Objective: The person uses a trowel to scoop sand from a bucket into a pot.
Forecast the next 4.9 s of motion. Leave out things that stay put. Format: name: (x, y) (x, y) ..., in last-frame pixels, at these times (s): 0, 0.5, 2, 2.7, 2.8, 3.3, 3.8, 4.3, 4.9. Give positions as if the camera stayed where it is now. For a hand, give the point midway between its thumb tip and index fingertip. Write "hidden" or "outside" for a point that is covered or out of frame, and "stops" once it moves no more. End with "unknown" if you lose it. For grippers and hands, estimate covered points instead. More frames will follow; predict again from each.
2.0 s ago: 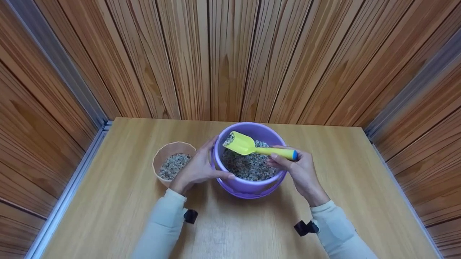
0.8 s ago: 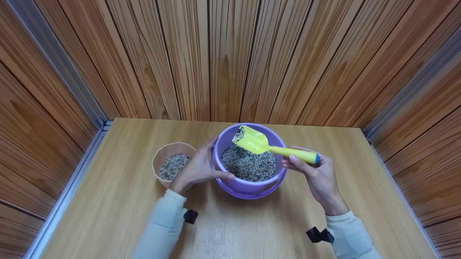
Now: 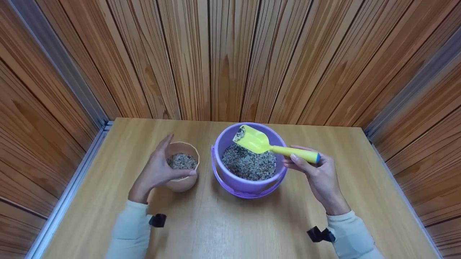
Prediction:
yellow toy trowel with blue tip: (273, 149) (270, 148) (202, 152) (200, 155) stops
left hand: (187, 153) (173, 163) stops
right hand: (295, 153) (293, 152) (218, 152) (208, 154) stops

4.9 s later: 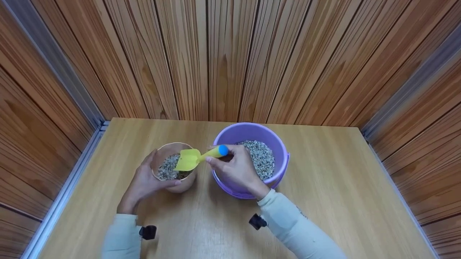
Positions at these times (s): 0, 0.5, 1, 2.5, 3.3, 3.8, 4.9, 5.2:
yellow toy trowel with blue tip: (202, 157) (208, 153) (220, 151) (280, 155) (280, 156) (281, 156) (286, 156) (286, 156)
right hand: (209, 155) (221, 153) (240, 151) (301, 158) stops

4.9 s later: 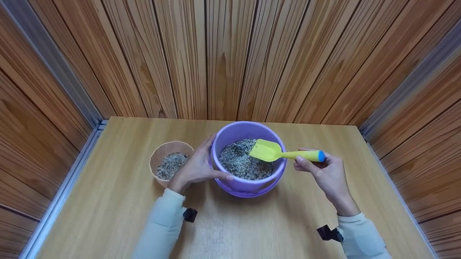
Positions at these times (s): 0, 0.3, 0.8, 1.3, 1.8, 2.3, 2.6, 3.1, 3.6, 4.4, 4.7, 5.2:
yellow toy trowel with blue tip: (285, 155) (285, 155) (283, 155) (283, 155) (282, 155) (277, 153) (271, 152) (267, 151) (268, 151) (260, 149) (257, 149) (255, 148)
right hand: (301, 155) (301, 155) (298, 155) (297, 153) (294, 152) (287, 152) (280, 152) (275, 150) (275, 151) (268, 151) stops

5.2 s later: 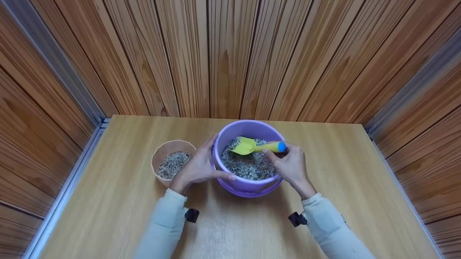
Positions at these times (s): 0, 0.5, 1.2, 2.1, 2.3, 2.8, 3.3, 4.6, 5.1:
yellow toy trowel with blue tip: (257, 147) (257, 147) (258, 147) (265, 147) (267, 146) (266, 147) (262, 149) (208, 151) (201, 150)
left hand: (230, 152) (230, 153) (230, 153) (230, 153) (231, 153) (217, 153) (182, 154) (173, 164) (173, 164)
right hand: (269, 150) (270, 149) (275, 150) (285, 150) (288, 151) (289, 151) (284, 153) (226, 151) (219, 151)

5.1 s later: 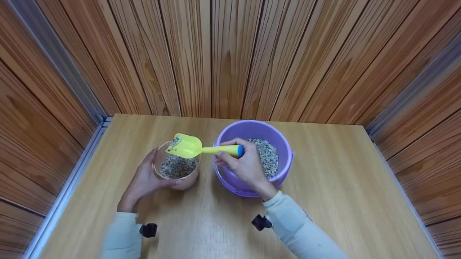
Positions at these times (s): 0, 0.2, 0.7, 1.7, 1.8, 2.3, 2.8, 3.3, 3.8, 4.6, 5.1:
yellow toy trowel with blue tip: (204, 150) (203, 150) (203, 152) (202, 155) (202, 155) (203, 155) (203, 155) (202, 155) (200, 152) (211, 148) (243, 145)
right hand: (222, 150) (220, 150) (216, 151) (209, 154) (210, 154) (211, 153) (211, 153) (212, 152) (216, 151) (232, 149) (265, 147)

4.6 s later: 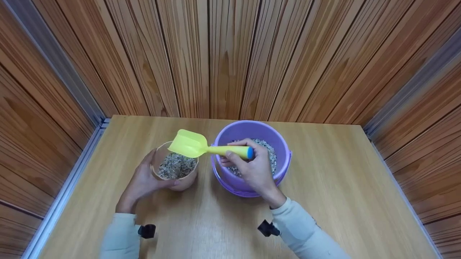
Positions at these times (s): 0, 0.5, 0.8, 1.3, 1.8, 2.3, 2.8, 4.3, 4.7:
yellow toy trowel with blue tip: (210, 149) (241, 146) (261, 146) (282, 150) (282, 151) stops
right hand: (230, 149) (263, 147) (283, 149) (305, 154) (304, 154) (304, 155) (304, 156) (300, 155) (297, 151)

